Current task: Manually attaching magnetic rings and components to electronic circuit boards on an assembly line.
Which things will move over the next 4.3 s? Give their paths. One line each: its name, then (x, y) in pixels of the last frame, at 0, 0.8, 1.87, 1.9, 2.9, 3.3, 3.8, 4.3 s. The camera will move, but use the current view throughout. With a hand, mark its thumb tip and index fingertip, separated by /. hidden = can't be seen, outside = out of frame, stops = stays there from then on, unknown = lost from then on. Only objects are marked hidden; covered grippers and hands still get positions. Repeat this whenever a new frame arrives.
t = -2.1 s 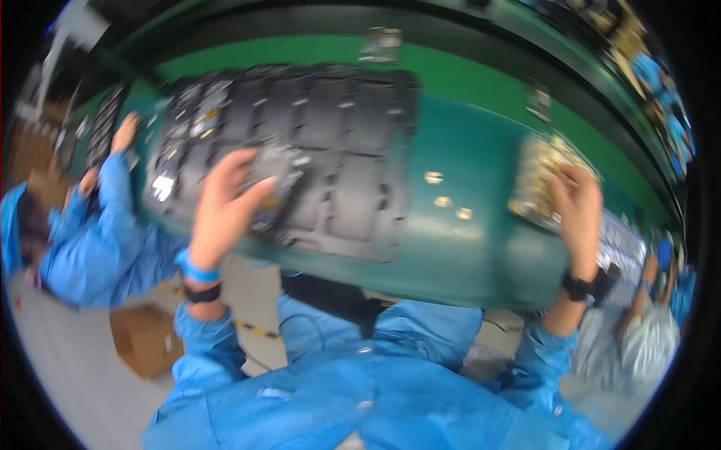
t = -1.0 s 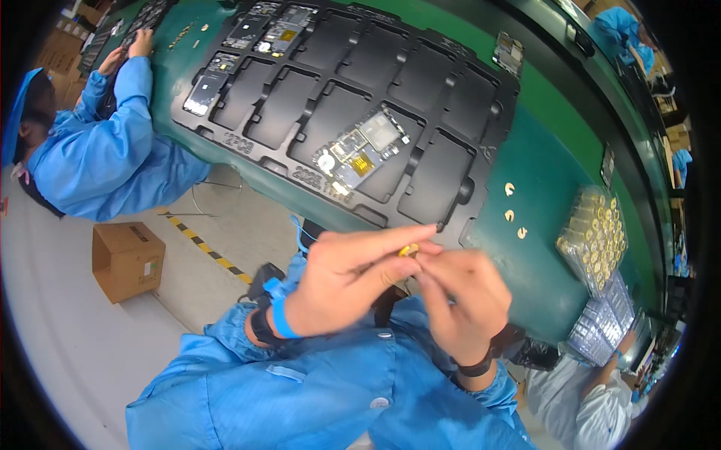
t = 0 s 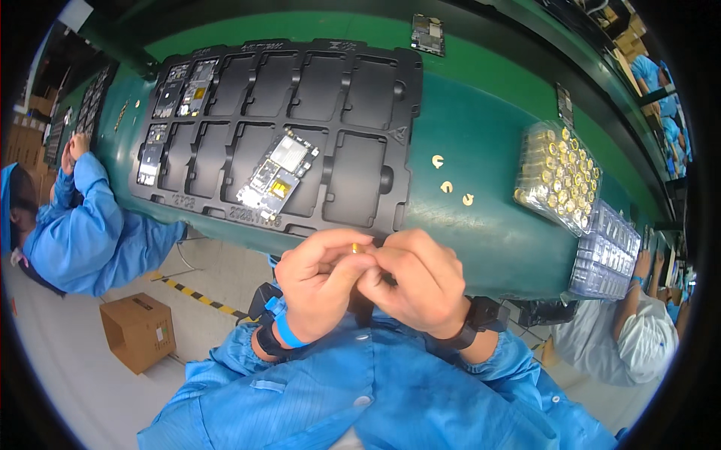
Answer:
yellow-rimmed metal disc: (355, 247) (371, 245) (373, 234) (374, 234) (367, 237) (371, 222) (376, 203) (380, 216)
left hand: (367, 256)/(368, 236) (382, 257)/(379, 222) (375, 240)/(375, 224) (375, 241)/(375, 224) (380, 241)/(373, 231) (371, 213)/(371, 218) (362, 204)/(374, 197) (368, 219)/(375, 206)
right hand: (373, 258)/(378, 251) (378, 255)/(383, 239) (392, 242)/(397, 228) (391, 241)/(397, 226) (381, 246)/(388, 233) (389, 237)/(395, 229) (397, 220)/(398, 195) (400, 224)/(403, 213)

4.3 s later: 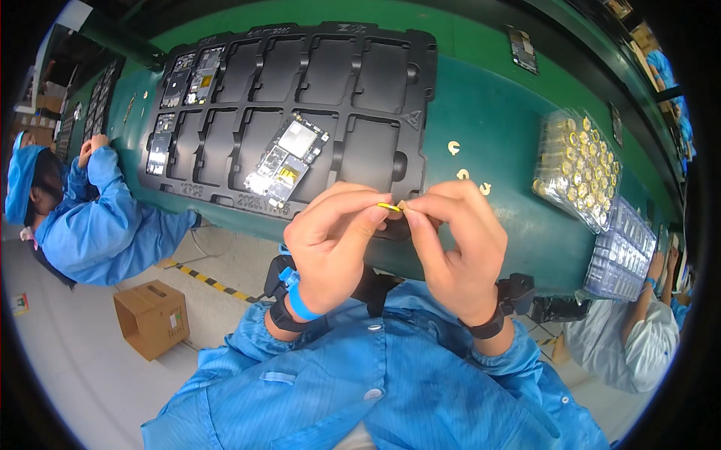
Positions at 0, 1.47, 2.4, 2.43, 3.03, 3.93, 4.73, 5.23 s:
circuit board with metal shield and amber patch: (286, 160) (286, 160) (286, 160) (286, 160) (286, 160) (289, 128) (344, 158) (338, 160)
yellow-rimmed metal disc: (390, 207) (372, 208) (359, 199) (357, 200) (365, 205) (390, 139) (420, 142) (413, 146)
left hand: (377, 210)/(385, 196) (357, 223)/(344, 181) (340, 215)/(323, 165) (340, 215)/(322, 165) (325, 209)/(317, 171) (259, 163)/(265, 141) (373, 175)/(361, 140) (383, 165)/(378, 133)
right hand: (411, 216)/(414, 205) (409, 209)/(407, 181) (365, 212)/(362, 203) (364, 211)/(362, 202) (374, 207)/(375, 202) (390, 139)/(388, 144) (428, 140)/(420, 138) (427, 146)/(424, 139)

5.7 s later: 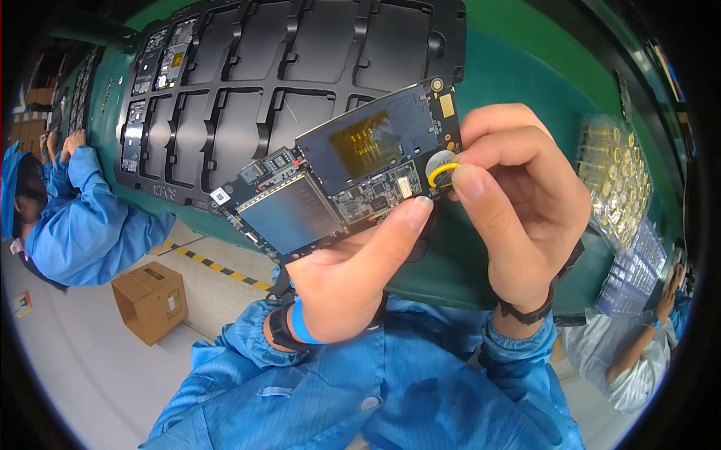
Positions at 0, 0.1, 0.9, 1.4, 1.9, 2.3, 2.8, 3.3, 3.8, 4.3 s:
circuit board with metal shield and amber patch: (340, 173) (337, 173) (334, 183) (334, 179) (328, 180) (332, 171) (324, 170) (326, 171) (336, 176) (295, 176)
yellow-rimmed metal disc: (445, 175) (444, 175) (437, 190) (430, 191) (427, 194) (424, 191) (414, 182) (415, 181) (431, 166) (437, 143)
left hand: (418, 207)/(401, 164) (416, 205)/(399, 162) (421, 209)/(408, 163) (416, 216)/(402, 163) (412, 210)/(394, 156) (413, 211)/(395, 155) (407, 199)/(378, 149) (404, 195)/(376, 149) (376, 198)/(388, 142) (336, 217)/(340, 160)
right hand: (467, 180)/(469, 166) (465, 179)/(467, 165) (450, 195)/(467, 176) (450, 202)/(484, 186) (439, 206)/(461, 163) (435, 198)/(460, 163) (430, 192)/(449, 164) (432, 192)/(447, 151) (438, 171)/(439, 146) (433, 160)/(420, 147)

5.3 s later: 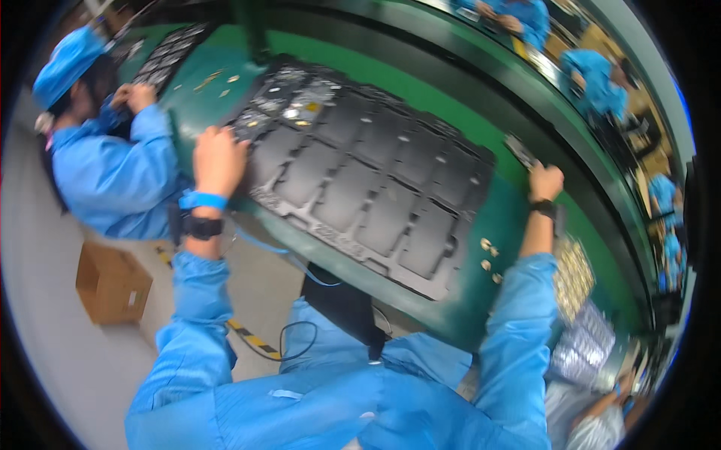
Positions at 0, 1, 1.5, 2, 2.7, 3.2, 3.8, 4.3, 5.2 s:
circuit board with metal shield and amber patch: (524, 154) (601, 220) stops
circuit board with dark back: (243, 126) (246, 111) (430, 227) stops
yellow-rimmed metal disc: hidden hidden (567, 288) (574, 286) (466, 299) (460, 305) (453, 278) (472, 269) (466, 266)
left hand: (243, 144)/(228, 138) (241, 124)/(234, 106) (427, 230)/(430, 215) (421, 239)/(426, 215) (456, 301)/(468, 284) (458, 301)/(466, 287) (447, 270)/(452, 266) (466, 268)/(469, 261) (466, 266)/(469, 261)
right hand: (535, 161)/(542, 165) (569, 298)/(572, 291) (564, 299)/(569, 293) (570, 294)/(572, 290) (471, 314)/(484, 303) (462, 313)/(474, 305) (456, 288)/(473, 276) (472, 276)/(488, 267) (472, 275)/(482, 274)

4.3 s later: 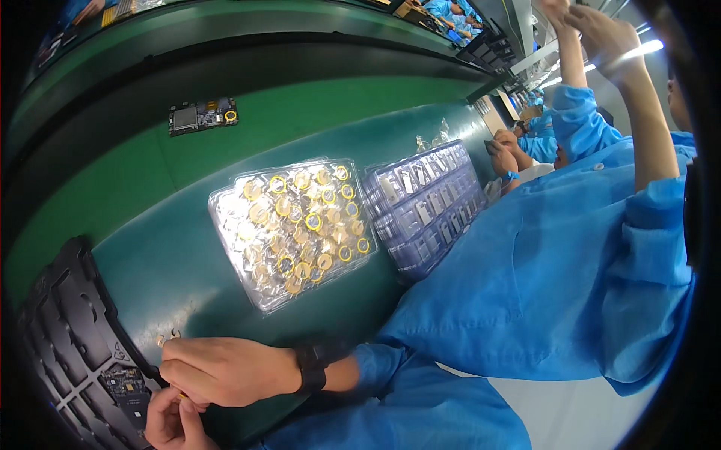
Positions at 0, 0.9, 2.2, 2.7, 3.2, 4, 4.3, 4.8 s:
yellow-rimmed metal disc: (184, 395) (178, 399) (180, 399) (176, 399) (176, 400) (179, 410) (195, 423) outside
left hand: (180, 400)/(175, 384) (176, 401)/(175, 386) (178, 402)/(177, 385) (178, 402)/(174, 385) (179, 406)/(171, 390) (181, 411)/(166, 393) (182, 421)/(177, 402) outside
right hand: (193, 396)/(187, 380) (197, 378)/(204, 363) (196, 384)/(192, 369) (194, 389)/(190, 374) (197, 406)/(178, 387) (200, 411)/(178, 398) (206, 425)/(184, 414) outside

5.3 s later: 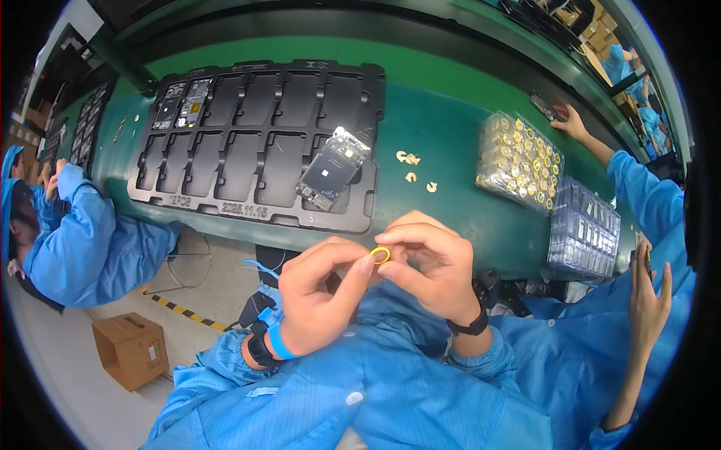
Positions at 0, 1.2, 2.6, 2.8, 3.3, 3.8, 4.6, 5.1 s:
circuit board with dark back: (333, 168) (335, 166) (316, 175) (323, 179) (233, 53) (379, 92) (354, 131) (358, 157)
yellow-rimmed metal disc: (380, 255) (412, 198) (403, 206) (418, 185) (381, 113) (401, 126) (405, 122) (392, 137)
left hand: (369, 265)/(373, 261) (315, 198)/(300, 167) (304, 197)/(291, 176) (298, 197)/(287, 183) (221, 94)/(211, 74) (363, 112)/(372, 102) (327, 170)/(354, 132) (342, 200)/(342, 127)
right hand: (381, 268)/(379, 241) (414, 206)/(415, 204) (414, 213)/(418, 213) (426, 196)/(431, 190) (392, 122)/(391, 118) (405, 128)/(403, 125) (418, 120)/(407, 123) (399, 137)/(390, 139)

